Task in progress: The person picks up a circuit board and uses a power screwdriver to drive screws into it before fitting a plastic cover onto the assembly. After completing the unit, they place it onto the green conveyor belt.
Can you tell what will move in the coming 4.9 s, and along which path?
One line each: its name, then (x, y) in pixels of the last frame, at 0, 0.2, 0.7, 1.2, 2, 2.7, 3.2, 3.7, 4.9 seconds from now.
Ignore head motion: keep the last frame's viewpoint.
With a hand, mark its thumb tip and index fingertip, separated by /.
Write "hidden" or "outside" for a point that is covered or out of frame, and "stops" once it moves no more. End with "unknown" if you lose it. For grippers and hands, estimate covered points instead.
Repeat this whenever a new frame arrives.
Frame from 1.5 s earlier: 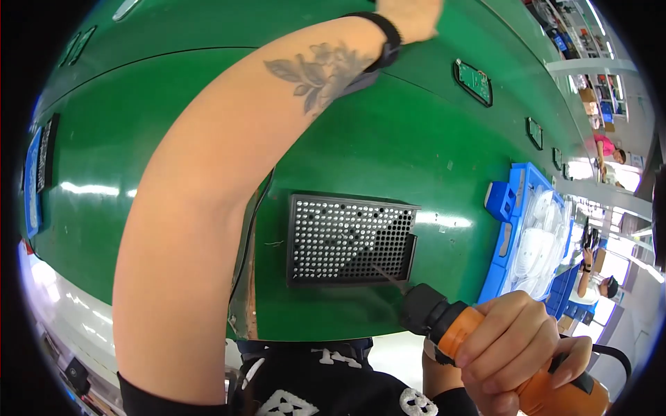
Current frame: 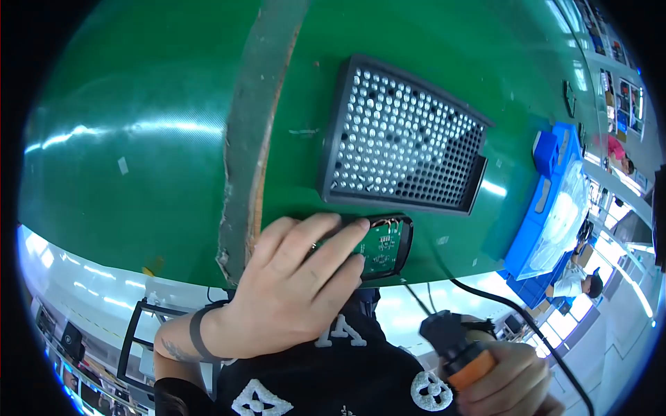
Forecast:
orange and black power screwdriver: (470, 368) (455, 366) (454, 365) (451, 363) (548, 315) (533, 286) (449, 362) (456, 340) (473, 340)
left hand: (336, 283)/(349, 262) (335, 279)/(350, 264) (335, 281)/(349, 269) (336, 281)/(349, 270) (326, 280)/(327, 249) (322, 275)/(313, 237) (345, 263)/(344, 225) stops
right hand: outside outside outside outside (554, 415)/(596, 382) (565, 389)/(627, 328) outside outside unknown

